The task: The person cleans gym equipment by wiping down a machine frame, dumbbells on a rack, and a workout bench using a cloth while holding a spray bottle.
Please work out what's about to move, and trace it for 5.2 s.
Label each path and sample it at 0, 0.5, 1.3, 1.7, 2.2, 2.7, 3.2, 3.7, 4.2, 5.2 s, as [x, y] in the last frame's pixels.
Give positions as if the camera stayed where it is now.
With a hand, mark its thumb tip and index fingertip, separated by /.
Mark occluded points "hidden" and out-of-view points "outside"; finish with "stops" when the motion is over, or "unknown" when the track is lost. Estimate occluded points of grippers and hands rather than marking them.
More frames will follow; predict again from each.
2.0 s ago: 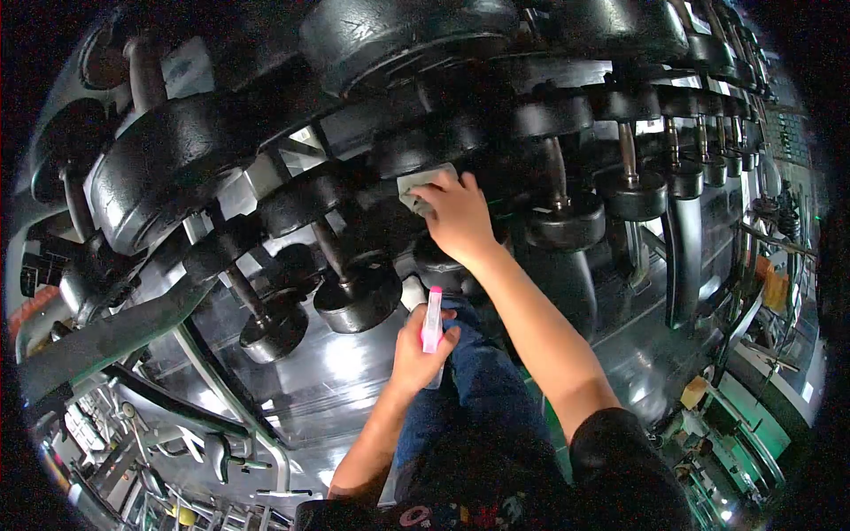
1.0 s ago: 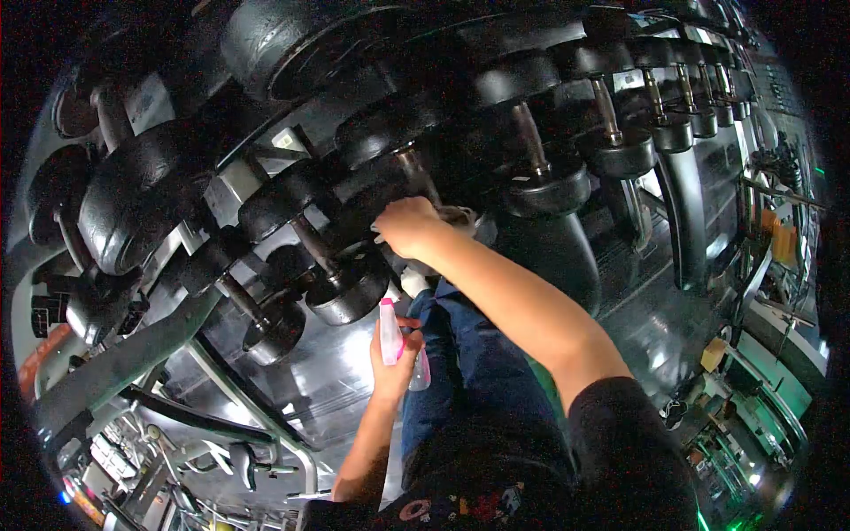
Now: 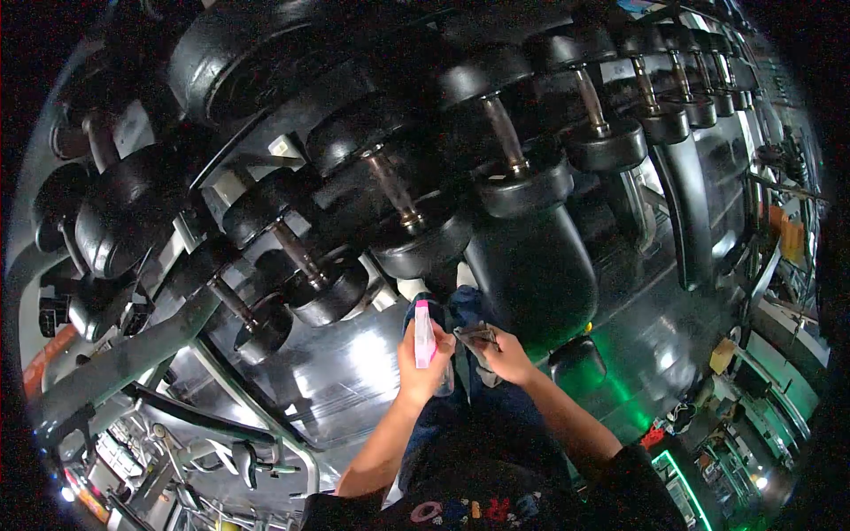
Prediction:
gray cleaning cloth: [478, 348] [518, 330] [439, 229] [468, 195] [396, 230] [381, 241] [402, 231] [401, 251] [446, 203] [468, 192]
spray bottle with pink nozzle: [424, 337] [474, 331] [417, 364] [394, 372] [378, 378] [375, 390] [373, 388] [386, 396] [393, 395] [419, 387]
left hand: [449, 339]/[438, 335] [500, 331]/[487, 331] [441, 357]/[426, 350] [416, 364]/[401, 356] [399, 369]/[386, 362] [392, 381]/[383, 374] [392, 379]/[380, 371] [410, 388]/[395, 380] [414, 387]/[403, 378] [445, 380]/[430, 370]
right hand: [482, 344]/[471, 334] [519, 317]/[511, 311] [441, 251]/[441, 221] [472, 206]/[457, 206] [384, 288]/[377, 272] [403, 291]/[387, 281] [388, 281]/[370, 267] [415, 299]/[394, 290] [445, 214]/[453, 192] [473, 201]/[469, 204]

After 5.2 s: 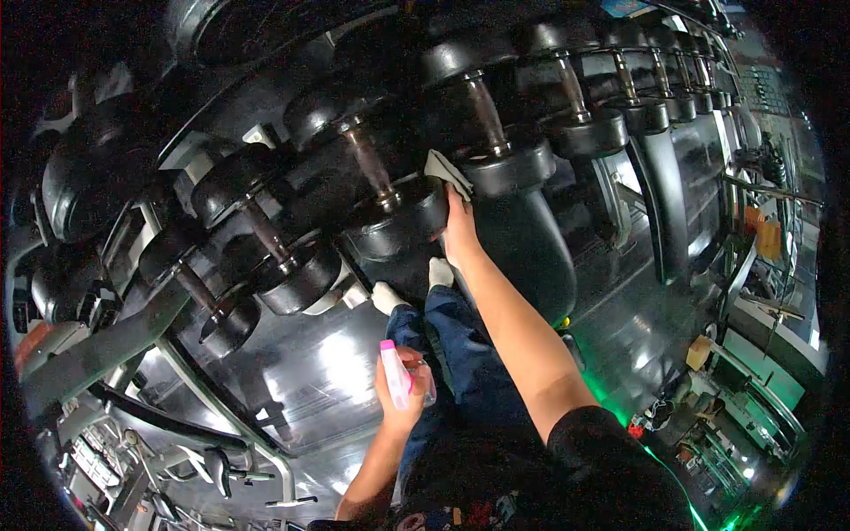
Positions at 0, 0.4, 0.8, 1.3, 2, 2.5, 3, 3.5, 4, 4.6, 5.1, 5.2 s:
gray cleaning cloth: [448, 174] [457, 193] hidden hidden [450, 232] [430, 306] [500, 337] [520, 349] [534, 343] [567, 232] [520, 185] [519, 182]
spray bottle with pink nozzle: [398, 377] [414, 379] [407, 374] [402, 364] [403, 361] [410, 383] [464, 333] [492, 336] [511, 344] [494, 340] [472, 339] [471, 340]
left hand: [426, 368]/[410, 358] [440, 372]/[425, 363] [435, 366]/[418, 354] [429, 356]/[412, 344] [429, 354]/[413, 343] [434, 376]/[421, 367] [482, 335]/[470, 335] [509, 342]/[497, 342] [525, 349]/[516, 347] [510, 340]/[502, 336] [488, 340]/[480, 335] [487, 339]/[478, 335]
right hand: [453, 182]/[447, 188] [455, 204]/[440, 197] [425, 210]/[414, 206] [416, 220]/[401, 215] [460, 224]/[432, 214] [461, 292]/[433, 295] [523, 339]/[506, 328] [542, 349]/[525, 342] [551, 344]/[537, 336] [557, 241]/[560, 229] [484, 205]/[484, 181] [482, 198]/[481, 175]

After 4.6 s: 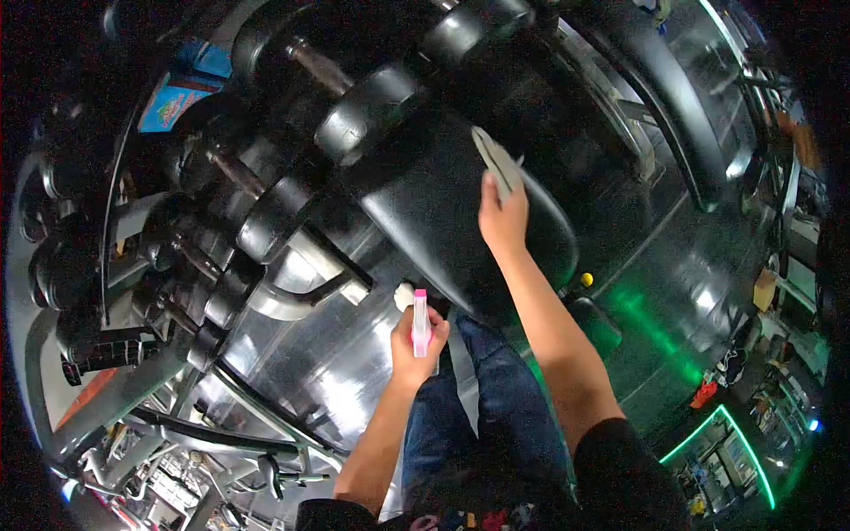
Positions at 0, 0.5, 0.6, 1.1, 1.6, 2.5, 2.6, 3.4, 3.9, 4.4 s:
gray cleaning cloth: [497, 162] [437, 128] [438, 124] [430, 135] [420, 168] [373, 170] [373, 170] [390, 186] [385, 189] [393, 196]
spray bottle with pink nozzle: [421, 325] [408, 326] [407, 327] [411, 334] [406, 340] [406, 349] [407, 351] [415, 359] [417, 362] [412, 357]
left hand: [445, 323]/[434, 320] [427, 324]/[418, 320] [426, 324]/[417, 320] [428, 333]/[418, 326] [426, 338]/[415, 332] [421, 347]/[411, 341] [422, 350]/[411, 342] [430, 359]/[421, 351] [431, 360]/[423, 353] [430, 353]/[421, 346]
right hand: [483, 178]/[488, 161] [403, 165]/[391, 139] [401, 158]/[390, 134] [402, 178]/[384, 152] [415, 214]/[387, 189] [367, 202]/[342, 186] [363, 200]/[343, 184] [387, 229]/[363, 214] [388, 226]/[364, 212] [391, 236]/[368, 219]

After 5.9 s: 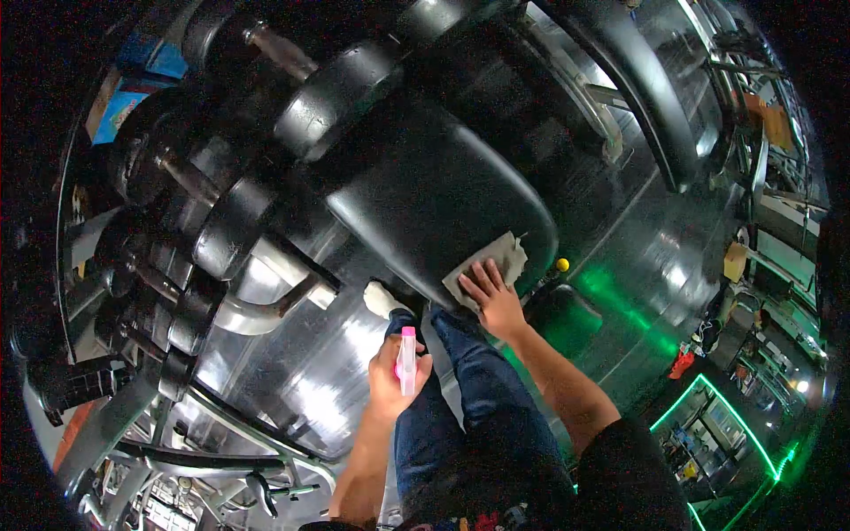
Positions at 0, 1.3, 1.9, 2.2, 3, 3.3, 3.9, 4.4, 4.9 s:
gray cleaning cloth: [487, 267] [465, 133] [547, 199] [518, 167] [432, 202] [478, 279] [405, 199] [548, 313] [550, 344]
spray bottle with pink nozzle: [406, 361] [451, 338] [475, 359] [470, 371] [427, 393] [414, 406] [406, 403] [422, 376] [465, 377]
left hand: [427, 355]/[415, 347] [474, 335]/[462, 327] [493, 358]/[485, 348] [489, 370]/[481, 361] [447, 391]/[437, 381] [434, 404]/[423, 395] [426, 401]/[413, 390] [434, 384]/[423, 377] [480, 384]/[467, 378]
right hand: [481, 304]/[461, 275] [456, 163]/[444, 126] [525, 211]/[532, 180] [501, 191]/[504, 158] [408, 252]/[393, 223] [462, 312]/[446, 291] [399, 246]/[372, 226] [554, 320]/[552, 307] [552, 350]/[550, 336]

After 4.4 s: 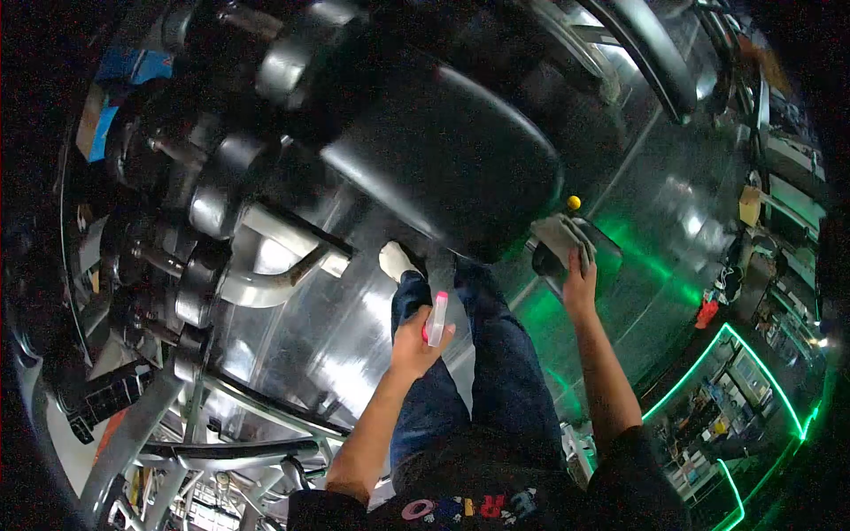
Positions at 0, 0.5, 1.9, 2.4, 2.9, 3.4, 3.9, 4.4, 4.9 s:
gray cleaning cloth: [562, 240] [570, 277] [476, 128] [540, 183] [555, 218] [553, 325] [591, 329] [588, 336] [608, 324]
spray bottle with pink nozzle: [437, 320] [483, 318] [471, 347] [479, 340] [510, 338] [560, 323] [561, 330] [561, 328] [555, 324]
left hand: [451, 327]/[438, 321] [499, 323]/[485, 319] [490, 349]/[478, 340] [497, 340]/[485, 332] [525, 338]/[518, 330] [571, 331]/[560, 324] [571, 340]/[559, 335] [571, 337]/[559, 332] [567, 329]/[558, 325]
right hand: [570, 247]/[565, 235] [572, 282]/[569, 268] [458, 166]/[440, 136] [519, 207]/[515, 178] [545, 245]/[542, 218] [556, 329]/[551, 322] [592, 333]/[588, 324] [590, 340]/[584, 332] [604, 326]/[607, 315]

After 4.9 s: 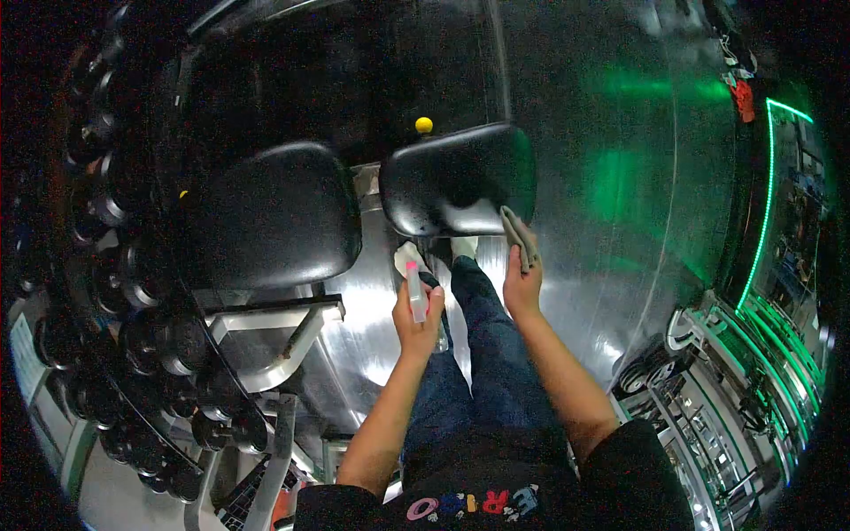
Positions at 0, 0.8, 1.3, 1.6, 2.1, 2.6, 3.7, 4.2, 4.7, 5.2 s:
gray cleaning cloth: [519, 236] [402, 140] [397, 202] [424, 132] [469, 198] [463, 172] [579, 253] [572, 263] [509, 202] [508, 149]
spray bottle with pink nozzle: [417, 295] [412, 310] [408, 311] [415, 306] [429, 301] [445, 298] [500, 274] [509, 258] [464, 278] [468, 289]
left hand: [438, 290]/[429, 290] [432, 304]/[421, 302] [425, 301]/[415, 300] [432, 301]/[422, 295] [454, 294]/[440, 293] [468, 292]/[456, 286] [518, 280]/[506, 276] [529, 265]/[517, 266] [490, 279]/[477, 273] [494, 287]/[480, 280]
right hand: [511, 245]/[514, 225] [384, 183]/[376, 169] [408, 237]/[387, 232] [413, 153]/[414, 145] [461, 239]/[437, 215] [456, 221]/[439, 184] [605, 261]/[584, 247] [584, 270]/[572, 257] [486, 239]/[478, 203] [477, 172]/[476, 141]

